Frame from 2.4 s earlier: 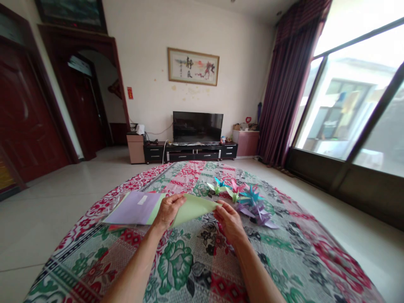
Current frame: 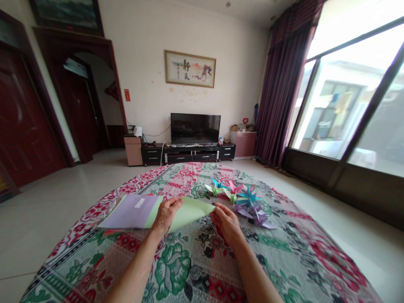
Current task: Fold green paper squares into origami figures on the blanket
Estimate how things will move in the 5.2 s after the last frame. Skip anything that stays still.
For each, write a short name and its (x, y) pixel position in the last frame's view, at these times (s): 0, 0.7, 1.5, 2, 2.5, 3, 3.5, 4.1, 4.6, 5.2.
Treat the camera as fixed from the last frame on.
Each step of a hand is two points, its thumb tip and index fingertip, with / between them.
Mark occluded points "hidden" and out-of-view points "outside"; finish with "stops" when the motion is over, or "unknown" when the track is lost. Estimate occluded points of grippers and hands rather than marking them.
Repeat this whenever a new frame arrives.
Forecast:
light green paper square: (188, 210) (188, 211) (189, 211) (189, 220) (189, 227) (188, 231) (187, 233) (186, 232) (187, 231) (191, 226)
left hand: (183, 201)/(185, 200) (182, 201)/(183, 200) (184, 201)/(185, 200) (189, 207)/(191, 207) (191, 211)/(192, 212) (190, 215)/(190, 220) (192, 218)/(192, 220) (192, 217)/(190, 221) (192, 215)/(191, 218) (195, 212)/(194, 214)
right hand: (216, 207)/(215, 205) (214, 208)/(217, 207) (216, 207)/(215, 200) (203, 214)/(199, 216) (202, 217)/(199, 223) (202, 221)/(199, 227) (202, 223)/(198, 226) (202, 223)/(197, 225) (203, 222)/(197, 224) (207, 220)/(203, 224)

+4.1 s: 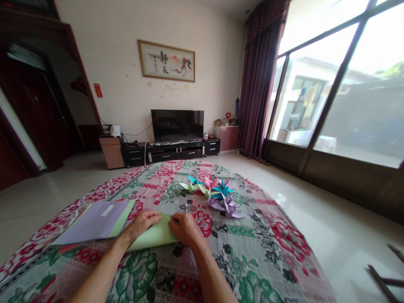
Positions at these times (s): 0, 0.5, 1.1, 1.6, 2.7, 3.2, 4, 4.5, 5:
light green paper square: (157, 234) (157, 233) (161, 227) (161, 228) (166, 222) (167, 222) (184, 195) (184, 200) (183, 201)
left hand: (162, 217)/(162, 221) (163, 216)/(163, 219) (166, 212)/(167, 214) (167, 212)/(167, 215) (169, 208)/(170, 211) (170, 205)/(171, 208) (175, 198)/(177, 191) (178, 199)/(178, 198) (169, 194)/(168, 197)
right hand: (173, 223)/(169, 225) (174, 221)/(169, 224) (178, 219)/(174, 223) (178, 219)/(174, 222) (180, 214)/(177, 220) (180, 213)/(177, 218) (195, 194)/(193, 194) (194, 196)/(191, 197) (191, 197)/(190, 198)

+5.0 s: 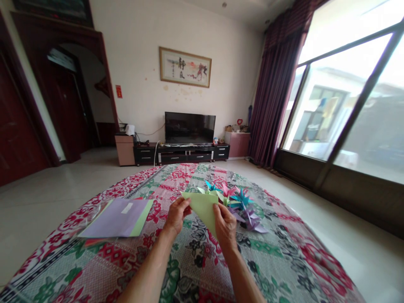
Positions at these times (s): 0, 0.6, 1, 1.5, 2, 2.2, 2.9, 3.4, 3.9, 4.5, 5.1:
light green paper square: (205, 207) (203, 208) (203, 209) (203, 212) (205, 212) (203, 214) (196, 220) (197, 221) (194, 226) (195, 230) (194, 231)
left hand: (191, 199)/(189, 202) (184, 197)/(182, 197) (182, 197)/(180, 197) (180, 197)/(179, 199) (197, 203)/(198, 204) (196, 207)/(195, 206) (178, 213)/(176, 217) (173, 212)/(172, 216) (183, 211)/(185, 205) (187, 217)/(192, 215) (189, 220)/(193, 218)
right hand: (215, 205)/(211, 205) (213, 207)/(210, 206) (214, 207)/(209, 207) (214, 208)/(209, 206) (216, 208)/(211, 206) (213, 209)/(208, 207) (206, 213)/(201, 214) (205, 214)/(202, 217) (200, 217)/(199, 225) (202, 223)/(200, 215) (201, 222)/(198, 226)

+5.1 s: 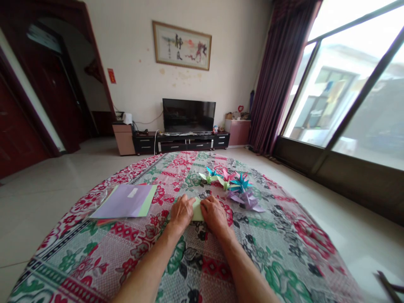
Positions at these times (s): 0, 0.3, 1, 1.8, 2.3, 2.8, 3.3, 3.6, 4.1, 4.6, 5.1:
left hand: (192, 202)/(195, 201) (191, 202)/(195, 203) (199, 210)/(200, 207) (205, 216)/(201, 204) (207, 217)/(200, 205) (203, 217)/(199, 206) (180, 218)/(182, 199) (164, 218)/(177, 202) (197, 213)/(200, 210) (196, 214)/(200, 210) (196, 214)/(199, 202)
right hand: (203, 204)/(201, 207) (203, 204)/(201, 208) (204, 210)/(202, 207) (219, 217)/(218, 213) (227, 216)/(219, 208) (211, 216)/(204, 216) (211, 216)/(204, 215) (212, 216)/(204, 215) (201, 216)/(204, 214) (225, 221)/(221, 218) (206, 209)/(205, 202)

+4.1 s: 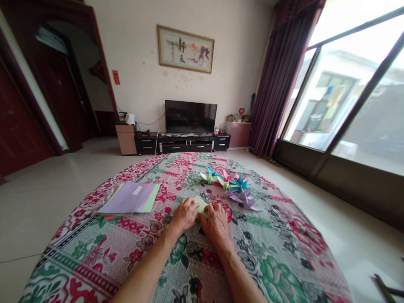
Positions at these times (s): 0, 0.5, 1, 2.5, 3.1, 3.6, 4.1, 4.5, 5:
left hand: (198, 211)/(201, 209) (197, 212)/(200, 208) (196, 212)/(199, 201) (169, 200)/(176, 197) (194, 205)/(204, 204) (182, 215)/(194, 205) (187, 204)/(189, 207) (187, 202)/(188, 192) (186, 205)/(189, 197)
right hand: (202, 214)/(205, 212) (224, 219)/(220, 217) (206, 208)/(205, 201) (207, 201)/(209, 187) (209, 201)/(209, 191) (206, 209)/(195, 200) (199, 200)/(203, 212) (201, 203)/(202, 200) (201, 205)/(203, 198)

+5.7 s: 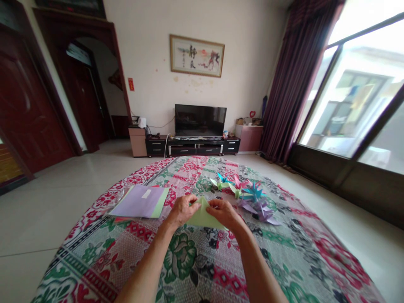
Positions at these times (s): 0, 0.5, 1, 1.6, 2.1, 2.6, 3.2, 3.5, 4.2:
light green paper square: (202, 215) (202, 215) (199, 218) (193, 204) (193, 200) (193, 200) (195, 200) (197, 204) (200, 212)
left hand: (200, 203)/(201, 205) (199, 202)/(200, 206) (199, 200)/(202, 201) (186, 191)/(187, 194) (184, 189)/(185, 189) (184, 188)/(186, 189) (186, 189)/(187, 188) (189, 190)/(191, 191) (194, 199)/(195, 202)
right hand: (208, 209)/(206, 211) (208, 207)/(207, 212) (207, 210)/(206, 215) (211, 202)/(213, 197) (216, 200)/(213, 195) (217, 199)/(215, 196) (220, 199)/(217, 195) (220, 200)/(218, 199) (225, 213)/(223, 214)

